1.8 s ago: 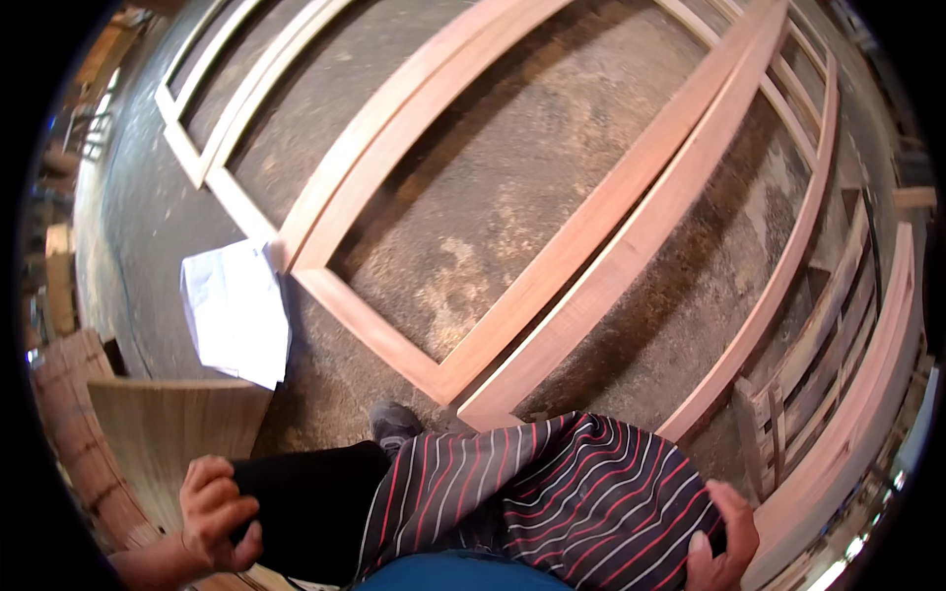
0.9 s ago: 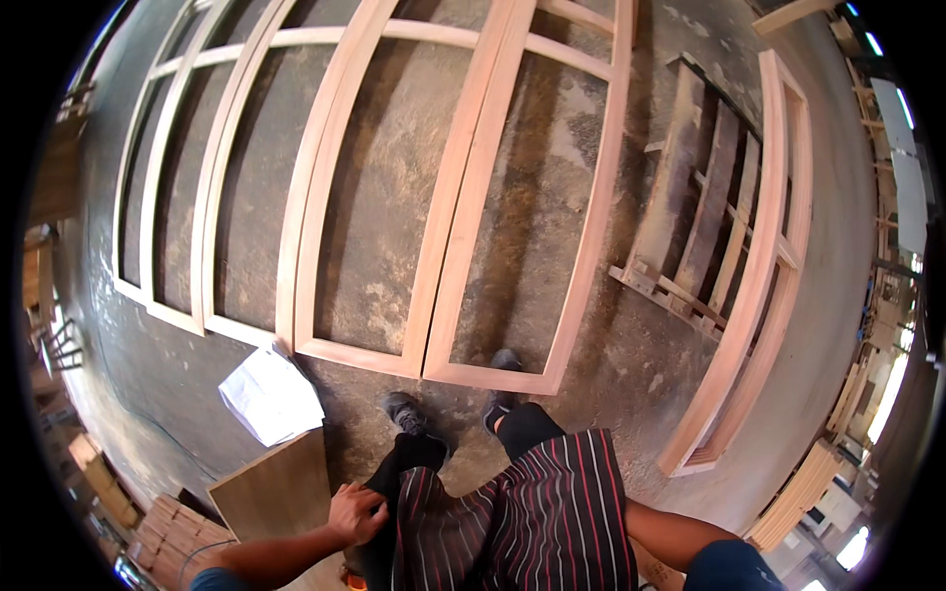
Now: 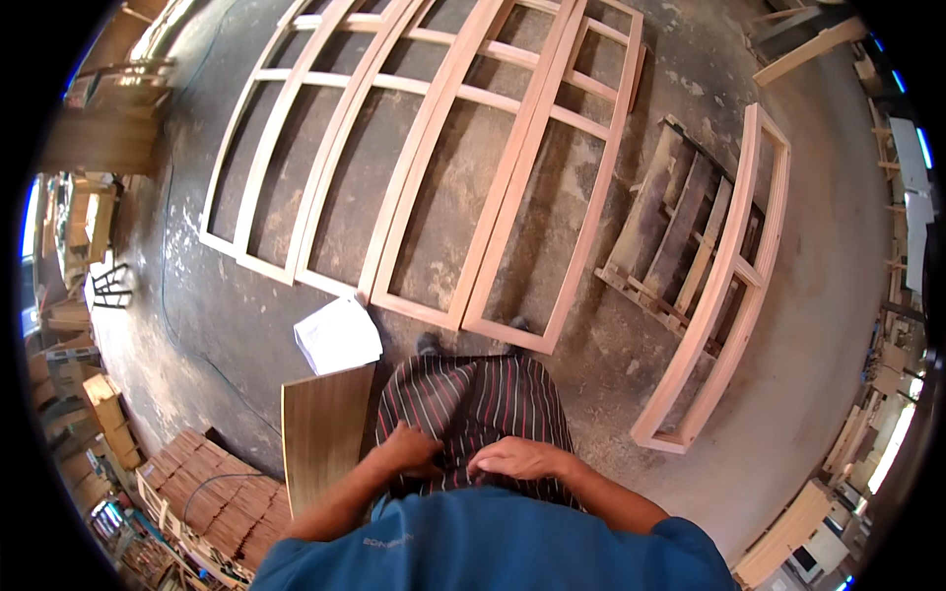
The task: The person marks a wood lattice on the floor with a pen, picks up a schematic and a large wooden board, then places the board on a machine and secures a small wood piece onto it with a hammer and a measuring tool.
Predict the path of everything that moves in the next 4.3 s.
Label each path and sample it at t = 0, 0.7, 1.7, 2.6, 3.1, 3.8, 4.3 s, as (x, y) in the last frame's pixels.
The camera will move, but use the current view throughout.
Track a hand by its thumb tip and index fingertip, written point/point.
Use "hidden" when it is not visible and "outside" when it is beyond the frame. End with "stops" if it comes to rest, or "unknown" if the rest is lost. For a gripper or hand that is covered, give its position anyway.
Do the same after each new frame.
white pen: hidden hidden (574, 105) (543, 146) (543, 158) (552, 127) (543, 120)
long wooden lattice frame: (579, 123) (579, 123) (579, 123) (576, 131) (576, 142) (574, 128) (574, 128)
left hand: (443, 473)/(437, 453) (431, 334)/(420, 339) (463, 116)/(464, 125) (528, 149)/(532, 155) (524, 140)/(528, 146) stops
right hand: (483, 461)/(472, 469) (437, 378)/(440, 378) (561, 102)/(558, 109) (535, 139)/(536, 147) (534, 152)/(534, 157) (557, 120)/(547, 127) (538, 113)/(536, 115)

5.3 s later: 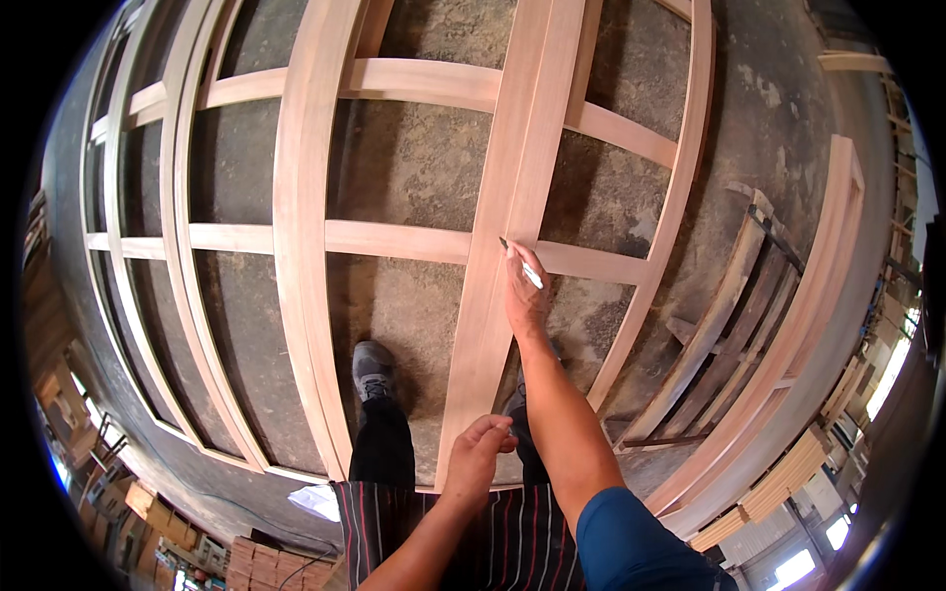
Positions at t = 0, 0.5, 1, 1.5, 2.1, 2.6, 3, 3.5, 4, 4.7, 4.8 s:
white pen: (525, 266) (517, 291) (538, 295) (628, 434) (543, 479) (428, 519) (317, 537) (246, 563) (183, 494) (170, 391) (166, 390)
left hand: (501, 425)/(511, 424) (504, 424)/(513, 424) (509, 424)/(519, 422) (392, 459)/(401, 450) (341, 572)/(352, 568) (182, 548)/(188, 544) (160, 543)/(166, 537) (91, 417)/(99, 413) (90, 408)/(97, 407) (184, 281)/(189, 285) (185, 276)/(189, 282)
right hand: (515, 251)/(509, 246) (505, 275)/(502, 269) (530, 281)/(524, 276) (609, 423)/(599, 422) (662, 532)/(657, 527) (544, 542)/(546, 532) (293, 528)/(303, 526) (225, 537)/(231, 536) (169, 473)/(178, 471) (163, 375)/(169, 378) (159, 375)/(165, 378)

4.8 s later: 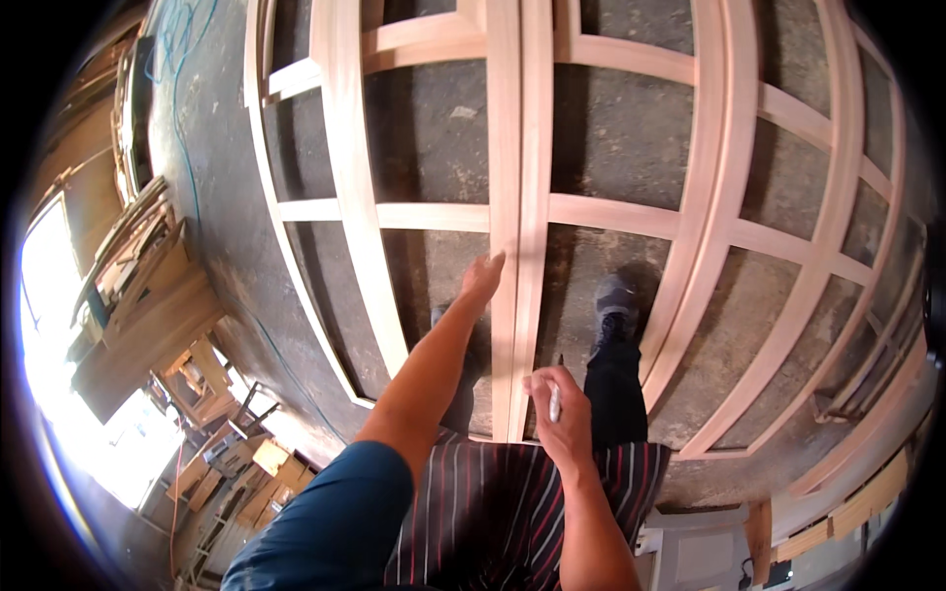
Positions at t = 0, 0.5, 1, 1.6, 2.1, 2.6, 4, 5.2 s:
white pen: (554, 396) (595, 387) (577, 383) (561, 375) (580, 388) (580, 312) hidden (587, 253)
long wooden lattice frame: (433, 216) (404, 232) (365, 239) (354, 248) (366, 197) (432, 229) (431, 218) (431, 218)
long wooden lattice frame: (613, 214) (613, 214) (613, 214) (613, 214) (613, 214) (613, 214) (698, 260) (631, 222)
left hand: (500, 253)/(483, 258) (432, 262)/(454, 285) (353, 284)/(372, 314) (345, 298)/(352, 323) (381, 275)/(409, 297) (484, 244)/(502, 260) (530, 417)/(538, 412) (502, 368)/(516, 358)
right hand: (543, 381)/(543, 382) (578, 365)/(571, 371) (569, 358)/(562, 357) (553, 351)/(547, 348) (579, 351)/(564, 341) (570, 301)/(573, 292) (695, 328)/(671, 342) (568, 239)/(578, 241)

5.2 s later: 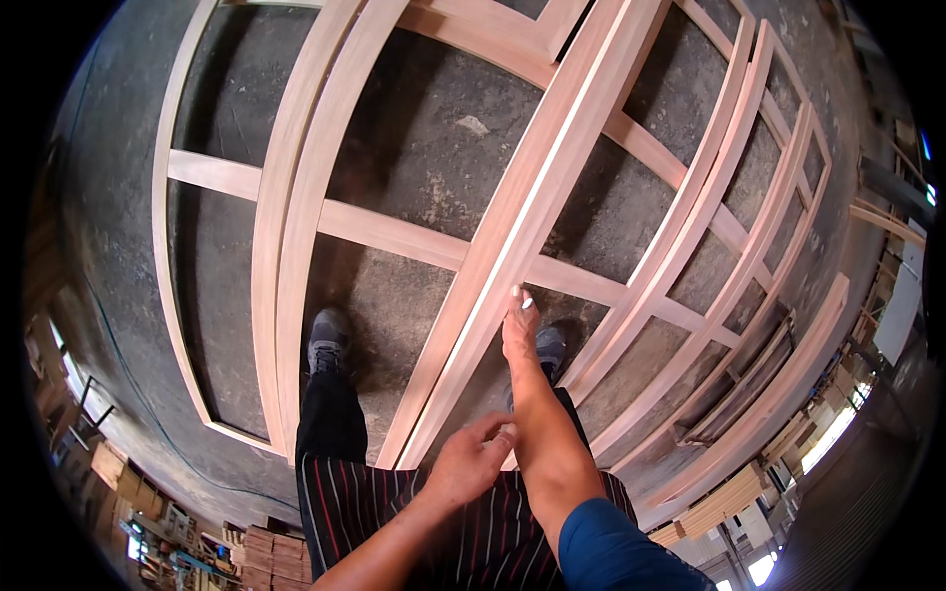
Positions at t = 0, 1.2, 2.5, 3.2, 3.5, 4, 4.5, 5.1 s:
white pen: (526, 301) (551, 207) (584, 184) (566, 184) (560, 183) (497, 304) (491, 317) (483, 325)
left hand: (510, 433)/(510, 419) (505, 432)/(508, 424) (509, 429)/(516, 427) (500, 425)/(510, 421) (510, 428)/(517, 428) (496, 418)/(509, 419) (493, 414)/(506, 415) (501, 418)/(512, 417)
right hand: (515, 286)/(514, 286) (537, 206)/(552, 209) (570, 177)/(559, 173) (554, 172)/(551, 182) (558, 181)/(565, 187) (464, 301)/(491, 309) (470, 308)/(488, 316) (464, 315)/(480, 326)

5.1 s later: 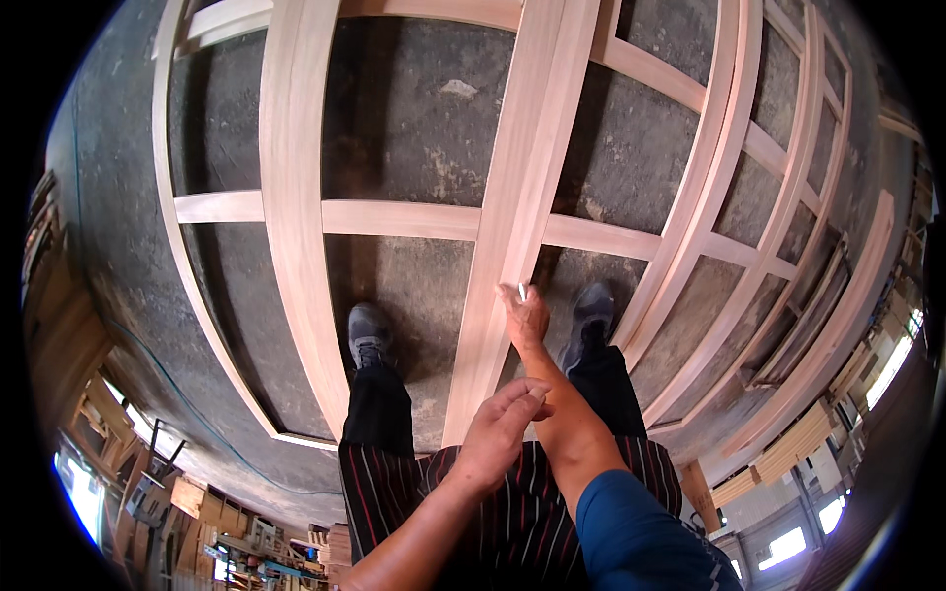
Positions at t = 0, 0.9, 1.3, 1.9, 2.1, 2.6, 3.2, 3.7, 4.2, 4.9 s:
white pen: (522, 293) (543, 255) (537, 251) (559, 236) (553, 253) (539, 230) (538, 230) (574, 263) (695, 428) (664, 514)
left hand: (536, 394)/(551, 390) (537, 389)/(552, 389) (536, 388)/(554, 387) (541, 387)/(555, 387) (542, 387)/(555, 386) (541, 386)/(558, 388) (542, 386)/(559, 388) (542, 385)/(557, 385) (435, 421)/(445, 413) (323, 541)/(335, 536)
right hand: (499, 286)/(519, 294) (534, 238)/(523, 235) (527, 236)/(520, 230) (546, 221)/(538, 213) (543, 236)/(534, 229) (527, 211)/(522, 204) (528, 213)/(521, 206) (560, 245)/(552, 240) (677, 413)/(672, 399) (668, 573)/(665, 567)

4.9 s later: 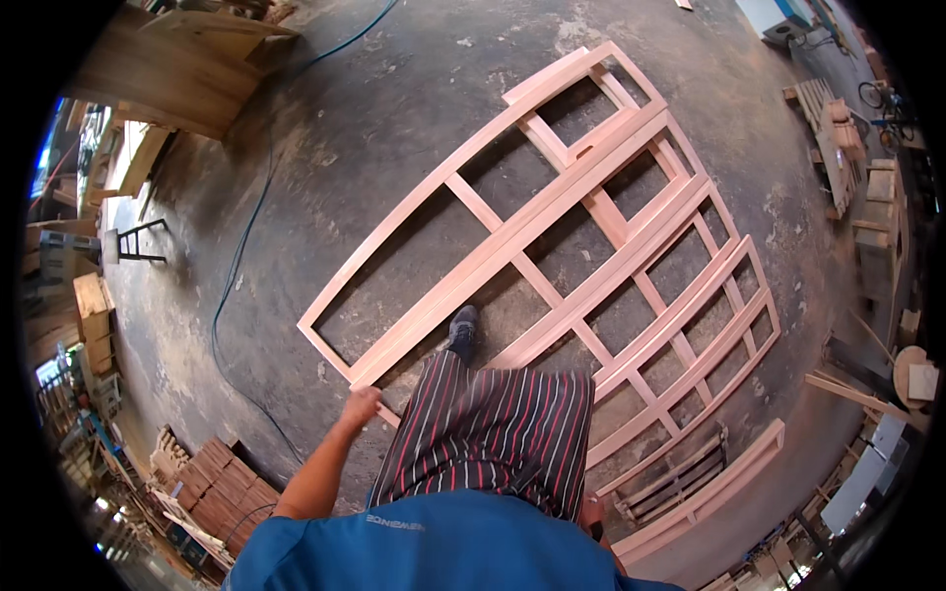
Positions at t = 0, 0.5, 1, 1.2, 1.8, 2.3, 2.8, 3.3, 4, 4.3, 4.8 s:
white pen: (593, 437) (581, 445) (507, 325) (498, 331) (456, 290) (467, 274) (458, 280) (457, 274) (466, 267) (462, 266) (487, 253)
long wooden lattice frame: (475, 202) (475, 202) (475, 202) (475, 202) (475, 202) (475, 202) (468, 206) (459, 215) (469, 206) (463, 206) (461, 210)
left hand: (377, 392)/(380, 397) (267, 317)/(272, 322) (210, 312)/(214, 317) (224, 185)/(219, 195) (370, 185)/(365, 189) (440, 148)/(431, 156) (466, 132)/(467, 141) (415, 188)/(412, 197) (509, 106)/(507, 111) (502, 105)/(502, 108) (499, 99)/(500, 104)
right hand: (583, 493)/(579, 495) (556, 435)/(555, 440) (502, 307)/(494, 308) (497, 314)/(490, 314) (465, 280)/(460, 276) (476, 259)/(473, 257) (466, 272)/(461, 269) (464, 266)/(460, 264) (474, 258)/(471, 258) (473, 258)/(469, 255) (494, 247)/(497, 248)

